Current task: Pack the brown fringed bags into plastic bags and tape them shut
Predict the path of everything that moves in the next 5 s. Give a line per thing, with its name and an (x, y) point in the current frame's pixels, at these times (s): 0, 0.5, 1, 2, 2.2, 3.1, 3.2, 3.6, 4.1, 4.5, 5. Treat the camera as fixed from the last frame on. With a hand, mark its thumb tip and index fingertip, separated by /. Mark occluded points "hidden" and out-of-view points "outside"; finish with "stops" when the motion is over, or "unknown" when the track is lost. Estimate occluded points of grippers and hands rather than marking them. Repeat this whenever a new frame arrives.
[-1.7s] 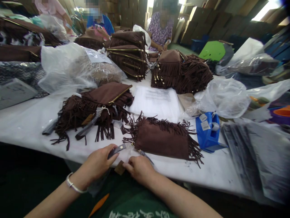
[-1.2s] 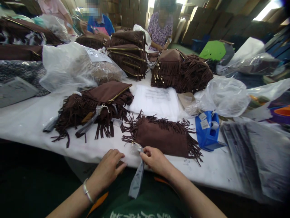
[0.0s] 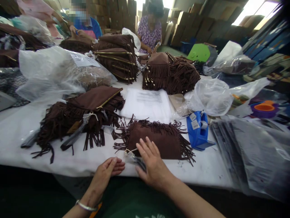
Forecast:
brown fringed bag: (155, 141) (154, 139) (152, 150) (167, 150) (167, 151) (153, 149) (153, 148) (154, 143) (156, 146) (155, 150) (163, 146)
left hand: (118, 156)/(120, 160) (120, 151)/(133, 150) (127, 136)/(130, 130) (153, 159)/(172, 156) (151, 163)/(172, 161) (127, 129)/(129, 133) (132, 126)/(134, 130) (149, 119)/(152, 126) (146, 156)/(156, 148) (148, 155)/(158, 150) (153, 152)/(161, 148)
right hand: (142, 161)/(139, 144) (149, 145)/(141, 136) (143, 163)/(136, 150) (189, 157)/(178, 152) (200, 145)/(183, 137) (179, 132)/(173, 139) (173, 129)/(168, 137) (164, 124)/(158, 131) (161, 157)/(155, 141) (162, 162)/(158, 145) (180, 139)/(169, 135)

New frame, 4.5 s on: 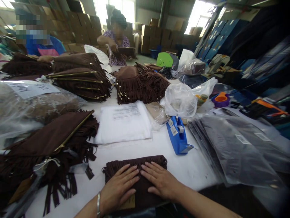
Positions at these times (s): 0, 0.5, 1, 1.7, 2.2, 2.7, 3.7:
brown fringed bag: (137, 183) (142, 179) (140, 176) (126, 163) stops
left hand: (132, 189)/(141, 179) (137, 183)/(144, 173) (133, 159)/(133, 160) (125, 138)/(123, 138) unknown
right hand: (148, 191)/(141, 172) (157, 164)/(147, 161) (141, 186)/(132, 171) unknown

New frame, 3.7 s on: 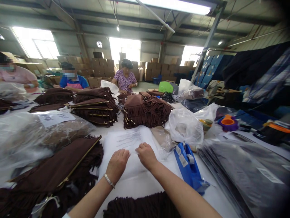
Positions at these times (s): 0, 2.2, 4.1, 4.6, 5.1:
brown fringed bag: (138, 207) outside (156, 165) stops
clear plastic bag with printed text: (130, 151) outside (153, 162) stops
small white sachet: hidden hidden hidden (192, 128) (177, 207)
left hand: (129, 156)/(130, 157) outside unknown
right hand: (138, 154)/(134, 152) outside (183, 131)/(183, 131) (192, 129)/(191, 131) (177, 211)/(178, 214)

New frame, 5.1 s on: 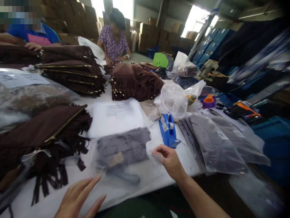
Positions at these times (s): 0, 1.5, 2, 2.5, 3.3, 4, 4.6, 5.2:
small white sachet: (154, 151) (147, 135) (141, 134) (136, 132) (150, 158) (129, 147) (122, 148) (122, 148)
right hand: (153, 153)/(153, 154) (147, 140)/(148, 140) (179, 101)/(178, 101) (163, 115)/(159, 112) (149, 151)/(148, 155) (123, 150)/(125, 140) (136, 174)/(127, 169) (155, 185)/(146, 170)

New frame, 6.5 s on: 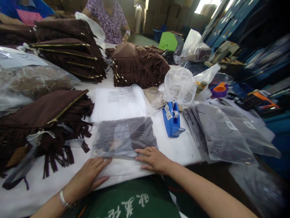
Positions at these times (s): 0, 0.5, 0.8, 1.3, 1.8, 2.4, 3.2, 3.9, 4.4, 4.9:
brown fringed bag: (126, 137) (126, 137) (124, 142) (121, 144) (118, 145) (119, 146) (123, 146) (123, 145) (125, 146) (129, 145)
clear plastic bag with printed text: (126, 145) (125, 141) (123, 147) (121, 145) (121, 145) (120, 146) (120, 146) (119, 146) (119, 148) (123, 147)
small white sachet: (121, 134) (121, 134) (119, 141) (120, 140) (122, 140) (120, 140) (116, 141) (117, 141) (113, 140) hidden
left hand: (107, 176)/(112, 164) (97, 165)/(100, 159) (92, 160)/(93, 157) (125, 156)/(121, 158) (124, 158)/(121, 154) (125, 156)/(121, 155) (123, 155)/(120, 158) (123, 155)/(120, 158) (96, 162)/(95, 163) (98, 159)/(97, 160)
right hand: (144, 174)/(137, 161) (155, 156)/(149, 152) (150, 152)/(149, 155) (153, 148)/(155, 153) (189, 126)/(183, 126) (187, 128)/(190, 121) (135, 155)/(127, 140) (139, 149)/(137, 129) (121, 148)/(121, 152) (103, 156)/(106, 150)

